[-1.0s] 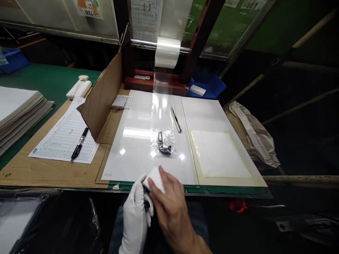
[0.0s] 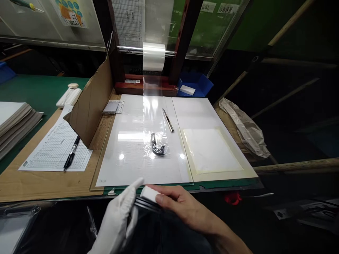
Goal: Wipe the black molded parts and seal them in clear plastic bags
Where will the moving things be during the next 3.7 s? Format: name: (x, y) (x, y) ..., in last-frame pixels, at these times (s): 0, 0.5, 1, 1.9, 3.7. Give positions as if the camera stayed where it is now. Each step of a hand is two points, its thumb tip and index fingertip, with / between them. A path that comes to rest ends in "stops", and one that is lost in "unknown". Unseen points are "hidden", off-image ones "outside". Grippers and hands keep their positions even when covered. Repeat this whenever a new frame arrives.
white wiping pad: (150, 194) (148, 175) (148, 184) (154, 177) (129, 186)
black curved molded part: (146, 205) (136, 202) (136, 202) (137, 198) hidden
left hand: (134, 183)/(139, 179) (135, 186)/(143, 204) (141, 189)/(143, 210) (142, 195)/(147, 198) unknown
right hand: (156, 194)/(146, 183) (151, 191)/(142, 176) (154, 187)/(143, 178) (157, 185)/(148, 173) (131, 199)/(122, 186)

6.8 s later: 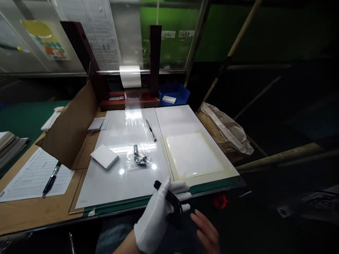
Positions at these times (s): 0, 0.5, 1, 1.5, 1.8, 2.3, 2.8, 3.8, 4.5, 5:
black curved molded part: (173, 201) (140, 142) (141, 161) (141, 161) (141, 161) (141, 161) (141, 161) (141, 161) (141, 161) hidden
clear plastic film: (137, 140) (137, 140) (137, 140) (139, 153) (139, 166) (131, 154) (131, 154) (130, 160) (133, 170) (132, 164)
slim metal utility knife: (151, 130) (151, 130) (151, 130) (151, 130) (151, 130) (153, 127) (131, 128) (168, 130) stops
left hand: (170, 175)/(184, 182) (135, 174)/(133, 158) (129, 170)/(129, 166) (129, 170)/(129, 176) (133, 180)/(133, 180) (144, 169)/(144, 151) (133, 136)/(130, 119) (133, 139)/(135, 135) (133, 181)/(136, 179) (144, 176)/(144, 159)

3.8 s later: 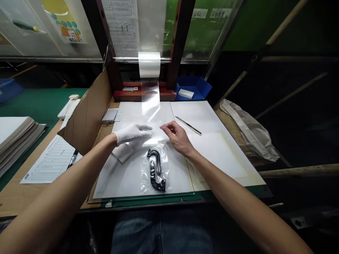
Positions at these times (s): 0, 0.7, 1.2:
clear plastic film: (155, 159) (158, 171) (154, 162)
left hand: (152, 134)/(152, 129) (154, 181)/(156, 177) (163, 174)/(161, 155)
right hand: (164, 128)/(164, 131) (172, 167)/(163, 165) (165, 155)/(157, 143)

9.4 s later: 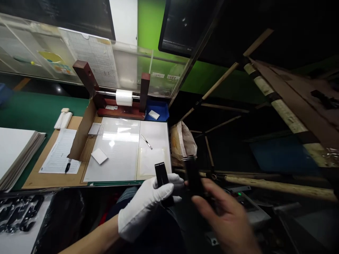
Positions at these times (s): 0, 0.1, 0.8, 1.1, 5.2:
stack of black molded parts: (163, 182) (158, 181) (144, 173) (147, 157) (143, 153)
left hand: (178, 184)/(183, 180) (164, 186)/(171, 177) (147, 170)/(151, 168) (126, 168)/(128, 167) (160, 159)/(168, 160)
right hand: (197, 195)/(193, 185) (166, 194)/(165, 189) (140, 191)/(152, 170) (146, 164)/(153, 158) (209, 158)/(202, 153)

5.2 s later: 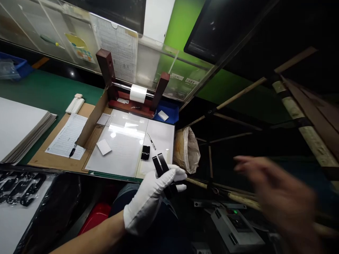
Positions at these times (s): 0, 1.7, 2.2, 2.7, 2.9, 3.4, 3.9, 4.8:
stack of black molded parts: (164, 174) hidden hidden (158, 147) (150, 171) (119, 183) (109, 188) (154, 153)
right hand: (228, 176)/(221, 168) outside outside unknown

